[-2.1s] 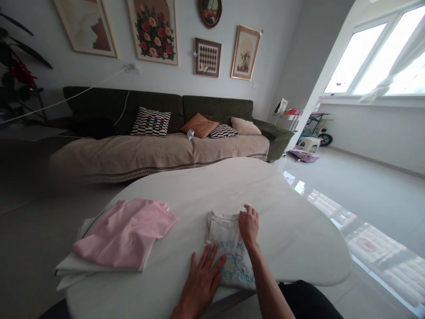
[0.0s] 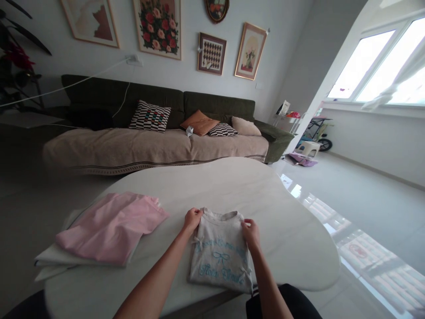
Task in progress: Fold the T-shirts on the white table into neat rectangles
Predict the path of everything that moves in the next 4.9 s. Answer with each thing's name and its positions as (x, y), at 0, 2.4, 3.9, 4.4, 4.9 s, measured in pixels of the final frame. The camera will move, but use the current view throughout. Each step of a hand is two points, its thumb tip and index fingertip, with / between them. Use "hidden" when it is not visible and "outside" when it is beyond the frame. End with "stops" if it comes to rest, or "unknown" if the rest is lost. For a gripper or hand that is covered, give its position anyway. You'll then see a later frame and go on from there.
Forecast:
light grey T-shirt with blue print: (221, 249) (260, 189) stops
pink T-shirt with colorful print: (114, 226) (114, 226) (221, 230) (201, 226) (208, 232)
left hand: (202, 211)/(202, 214) (185, 261)/(188, 247) (243, 271)/(244, 249) (181, 204)/(184, 208) (229, 263)/(233, 238)
right hand: (243, 220)/(243, 220) (240, 197)/(245, 192) unknown

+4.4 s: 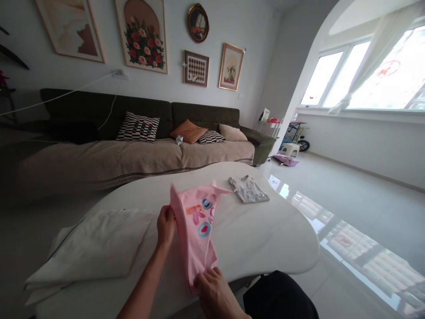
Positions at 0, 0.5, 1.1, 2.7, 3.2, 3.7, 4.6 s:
pink T-shirt with colorful print: (197, 229) (204, 231) (197, 201) (217, 228) (205, 223) (187, 217) (206, 235)
left hand: (178, 208)/(180, 211) (224, 254)/(226, 233) (153, 160)/(159, 150) (180, 184)/(178, 186) unknown
right hand: (200, 301)/(195, 294) (221, 209)/(220, 202) (251, 146)/(247, 149) unknown

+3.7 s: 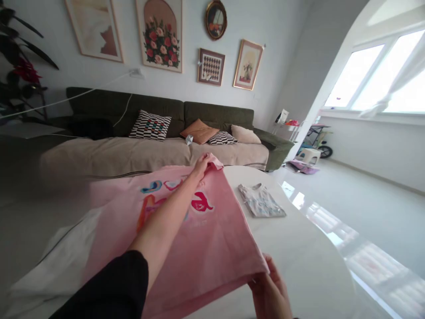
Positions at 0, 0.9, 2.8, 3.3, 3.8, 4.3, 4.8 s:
pink T-shirt with colorful print: (186, 235) (208, 253) (212, 251) (216, 249) (216, 249) (208, 242) (209, 242)
left hand: (214, 156)/(214, 155) (195, 235)/(191, 221) (156, 195)/(151, 196) (188, 188)/(188, 186) (175, 198)/(178, 196) (174, 199)/(177, 197) (175, 194)/(177, 196)

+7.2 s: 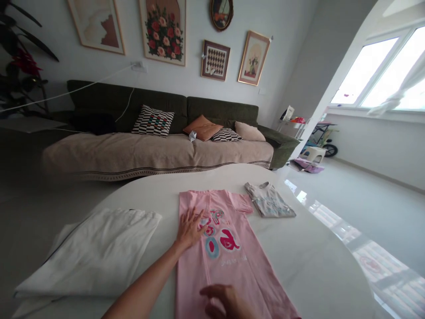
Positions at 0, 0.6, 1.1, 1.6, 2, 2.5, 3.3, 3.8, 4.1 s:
pink T-shirt with colorful print: (222, 248) (216, 233) (215, 238) (218, 241) (218, 242) (220, 244) (209, 255) (210, 260) (212, 255)
left hand: (207, 224)/(203, 209) (205, 224)/(196, 207) (203, 224)/(195, 208) (206, 223)/(195, 208) (206, 224)/(201, 209) (207, 224)/(205, 210) (206, 224)/(203, 220) unknown
right hand: (212, 280)/(203, 272) (188, 192)/(189, 190) (196, 193)/(200, 195) (205, 194)/(206, 193) (218, 206)/(218, 199) (245, 203)/(244, 205) (233, 291)/(235, 281) (246, 307)/(239, 300) (237, 310)/(230, 288)

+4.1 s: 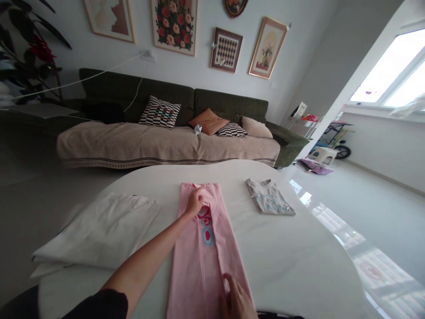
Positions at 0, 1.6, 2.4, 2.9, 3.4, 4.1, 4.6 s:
pink T-shirt with colorful print: (207, 244) (204, 250) (204, 250) (204, 270) (203, 250) stops
left hand: (199, 198)/(202, 190) (221, 217)/(220, 203) outside (166, 267)/(178, 259) (188, 211)/(188, 213) (192, 218)/(193, 206) (199, 230)/(196, 211)
right hand: (227, 294)/(222, 275) outside/(236, 316) outside/(226, 299) (244, 268)/(241, 264) (225, 217)/(224, 219) (218, 219)/(220, 208) (211, 224)/(219, 212)

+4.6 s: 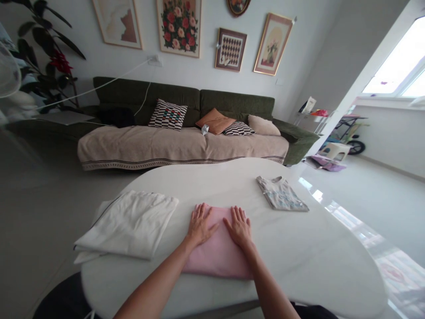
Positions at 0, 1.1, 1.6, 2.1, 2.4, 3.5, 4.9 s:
pink T-shirt with colorful print: (219, 241) (224, 242) (218, 219) (227, 242) (227, 241) (225, 238) (224, 238)
left hand: (216, 224)/(212, 207) (199, 248)/(197, 242) (195, 217)/(198, 212) (197, 232)/(191, 224) (198, 210)/(196, 208) (199, 207)/(200, 201) (198, 206)/(200, 201)
right hand: (226, 219)/(233, 207) (197, 288)/(202, 248) (234, 203)/(225, 198) (266, 270)/(265, 258) (254, 228)/(254, 222) (245, 205)/(242, 205) (242, 205)/(239, 202)

